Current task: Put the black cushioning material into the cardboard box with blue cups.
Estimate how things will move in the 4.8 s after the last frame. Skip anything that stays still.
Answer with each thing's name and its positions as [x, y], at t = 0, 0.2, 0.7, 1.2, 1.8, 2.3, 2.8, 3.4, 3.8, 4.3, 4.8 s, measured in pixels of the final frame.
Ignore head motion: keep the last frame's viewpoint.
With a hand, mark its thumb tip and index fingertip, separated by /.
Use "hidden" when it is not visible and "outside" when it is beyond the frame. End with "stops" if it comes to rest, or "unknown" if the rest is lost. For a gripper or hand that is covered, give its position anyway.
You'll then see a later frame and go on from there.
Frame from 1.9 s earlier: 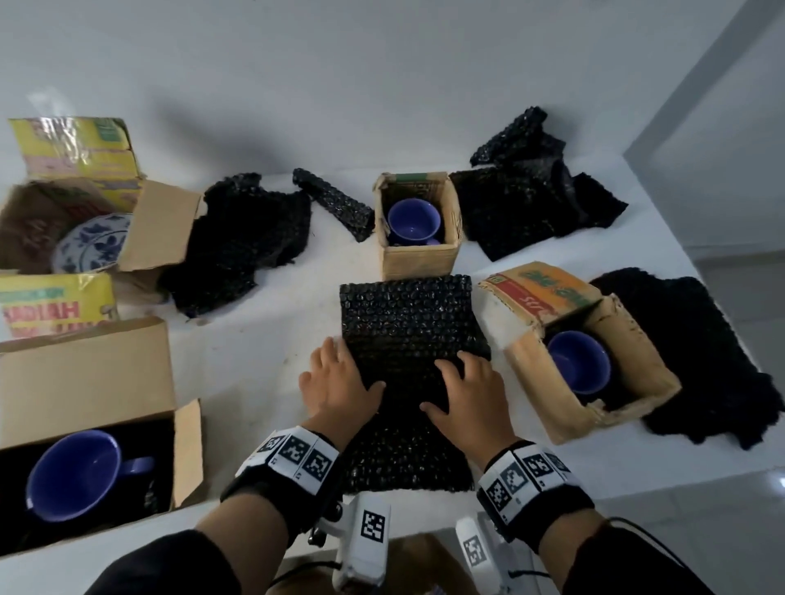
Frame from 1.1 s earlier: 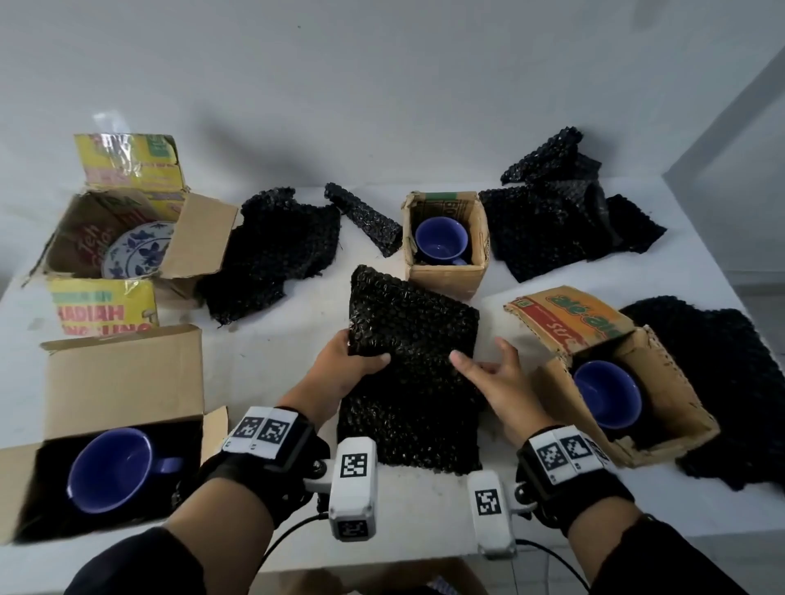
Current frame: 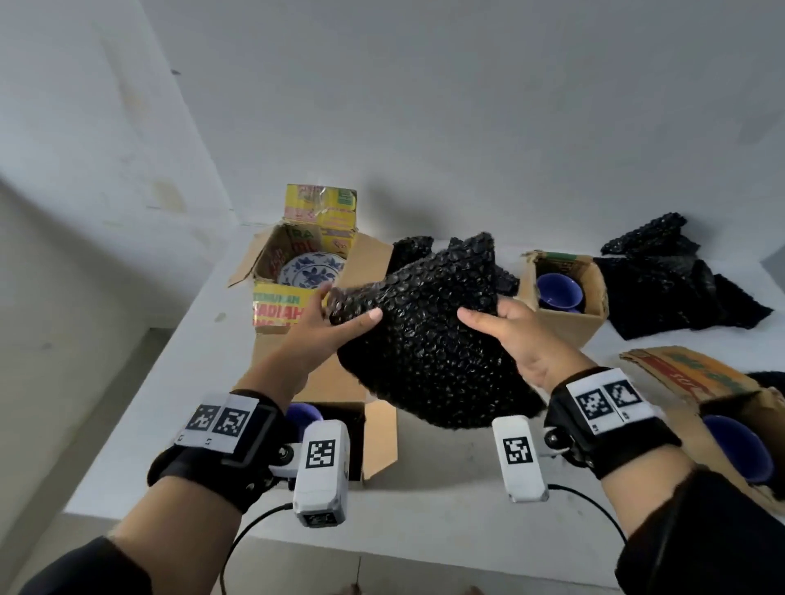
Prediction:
folded black bubble wrap sheet: [432, 337] [379, 373] [275, 406] [303, 421] [308, 415] [318, 392] [325, 395] [323, 396] [317, 392] [322, 391] [315, 410]
plain brown cardboard box with hinged lid: [350, 423] [350, 423] [350, 423] [350, 423] [350, 423] [350, 423] [256, 351] [269, 371] [266, 347] [269, 357] [277, 370]
left hand: [379, 306]/[342, 283] [305, 316]/[314, 273] [245, 395]/[250, 376] [247, 401]/[241, 395] [246, 417]/[241, 383] [249, 417]/[241, 383] [222, 398]/[248, 385] [212, 409]/[251, 393] stops
right hand: [455, 315]/[451, 309] [391, 331]/[393, 323] [288, 383]/[317, 337] [360, 379]/[357, 351] [373, 369]/[369, 345] [283, 488]/[284, 417] [294, 469]/[296, 435] [280, 461]/[303, 448] [271, 473]/[261, 427] [250, 455]/[266, 438] [249, 457]/[239, 452]

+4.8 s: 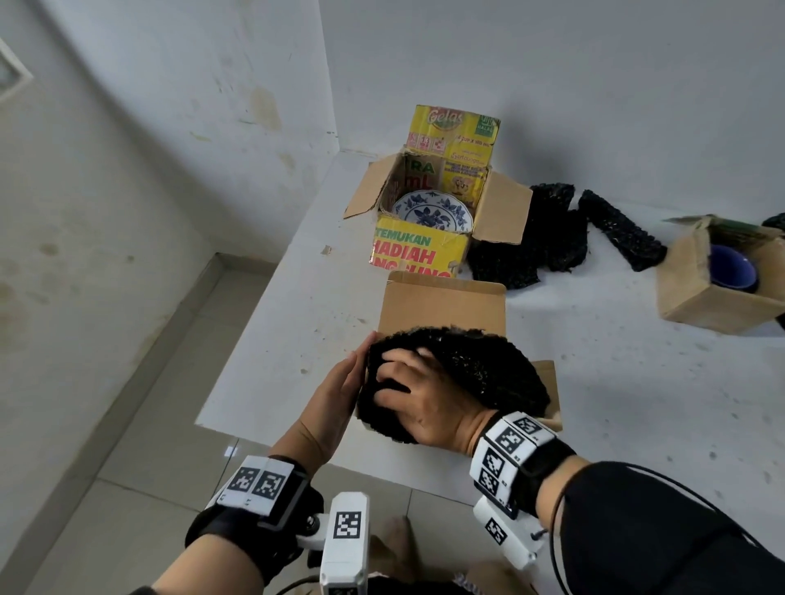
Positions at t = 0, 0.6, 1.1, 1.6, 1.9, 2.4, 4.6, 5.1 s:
folded black bubble wrap sheet: [460, 366] [471, 357] [467, 363] [442, 379] [438, 383] [429, 385] [466, 364] [461, 369]
plain brown cardboard box with hinged lid: [442, 319] [447, 323] [454, 334] [457, 333] [455, 338] [454, 338] hidden hidden
left hand: [372, 351]/[385, 333] [375, 356]/[397, 346] [369, 360]/[393, 339] [382, 357]/[397, 343] [377, 359]/[388, 341] [373, 362]/[394, 337] unknown
right hand: [390, 403]/[376, 397] [400, 420]/[379, 409] [410, 419]/[384, 394] [436, 416]/[446, 378] [435, 416]/[447, 382] [446, 382]/[454, 376] [404, 398]/[402, 367] [382, 387]/[392, 380]

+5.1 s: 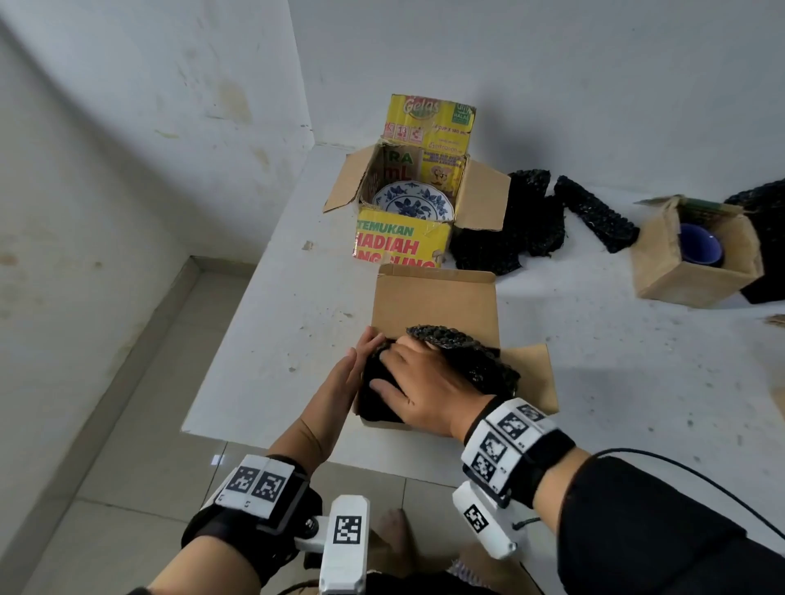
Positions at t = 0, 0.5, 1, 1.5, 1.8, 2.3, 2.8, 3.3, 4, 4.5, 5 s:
folded black bubble wrap sheet: [451, 356] [426, 378] [416, 377] [423, 380] [423, 378] [420, 376] [415, 378] [409, 379] [410, 378] [413, 379] [405, 382]
right hand: [374, 379]/[383, 372] [439, 379]/[445, 353] [437, 360]/[446, 373] [457, 384]/[470, 368] [484, 402]/[468, 373] [481, 397]/[460, 374] [447, 362]/[456, 352] [434, 377]/[444, 355] [452, 356]/[451, 362] [452, 361]/[446, 343] [432, 363]/[428, 332]

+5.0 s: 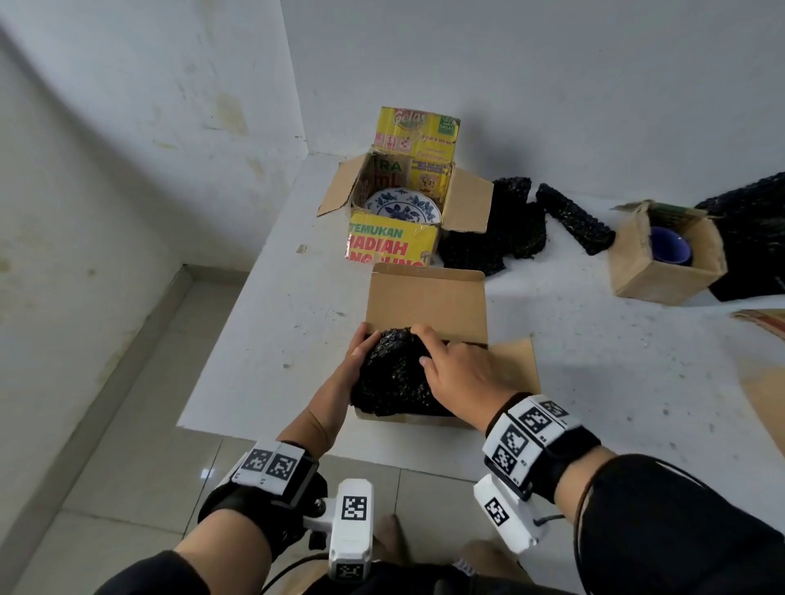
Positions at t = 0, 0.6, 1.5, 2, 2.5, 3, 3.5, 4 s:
folded black bubble wrap sheet: [395, 374] [392, 372] [401, 379] [403, 381] [376, 373] [384, 368] [412, 374] [436, 351]
plain brown cardboard box with hinged lid: [428, 317] [428, 324] stops
right hand: [420, 355]/[417, 327] [427, 365]/[410, 337] [436, 369]/[413, 338] [442, 368]/[441, 344] [374, 392]/[382, 342] [376, 384]/[384, 331] [442, 399]/[448, 381] [383, 394]/[369, 373]

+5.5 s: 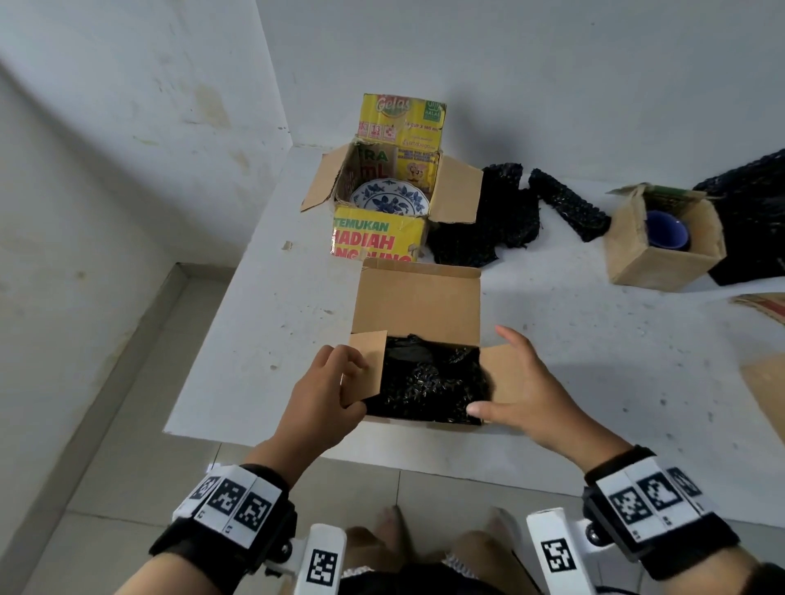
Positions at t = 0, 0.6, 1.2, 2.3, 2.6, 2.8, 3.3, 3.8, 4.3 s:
plain brown cardboard box with hinged lid: [417, 341] [413, 339] [413, 341] [417, 380] [414, 386] [414, 386] [405, 378] stops
left hand: [357, 405]/[361, 371] [370, 404]/[365, 381] [385, 399]/[365, 384] [383, 390]/[353, 333] [370, 406]/[368, 341] [347, 402]/[372, 340] [375, 411]/[372, 341] [375, 412]/[371, 342] [375, 393]/[370, 346]
right hand: [467, 405]/[493, 325] [442, 399]/[459, 334] [436, 396]/[445, 378] [453, 386]/[447, 342] [447, 446]/[442, 368] [442, 446]/[445, 374] [416, 415]/[407, 389] [417, 421]/[406, 392] [424, 426]/[403, 396]

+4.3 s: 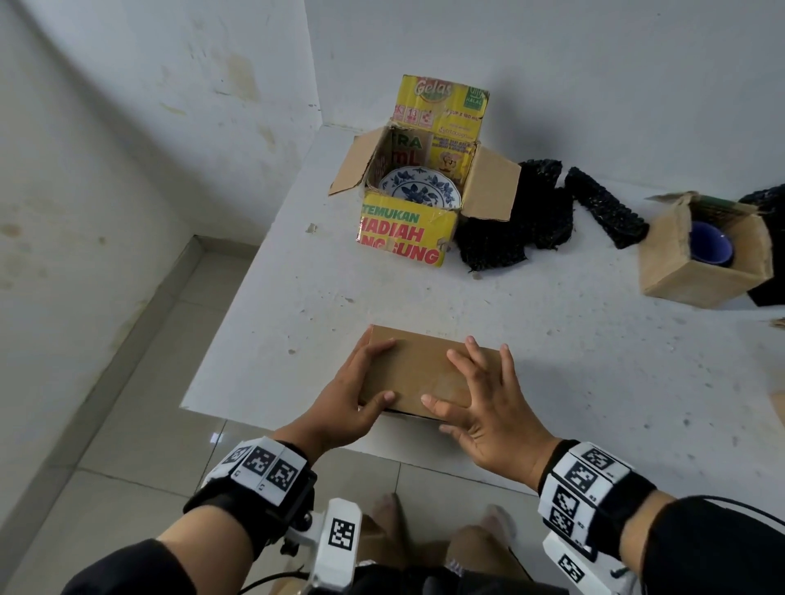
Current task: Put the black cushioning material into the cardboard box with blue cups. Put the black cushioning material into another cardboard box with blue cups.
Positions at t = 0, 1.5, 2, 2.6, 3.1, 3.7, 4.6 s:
plain brown cardboard box with hinged lid: [427, 374] [421, 376] [415, 376] [394, 363] [394, 363] hidden hidden
left hand: [396, 389]/[393, 340] [396, 393]/[370, 329] [395, 389]/[396, 312] [522, 368]/[546, 319] outside outside outside
right hand: [441, 425]/[422, 393] [444, 414]/[475, 340] [429, 414]/[463, 333] [531, 382]/[550, 330] outside outside outside

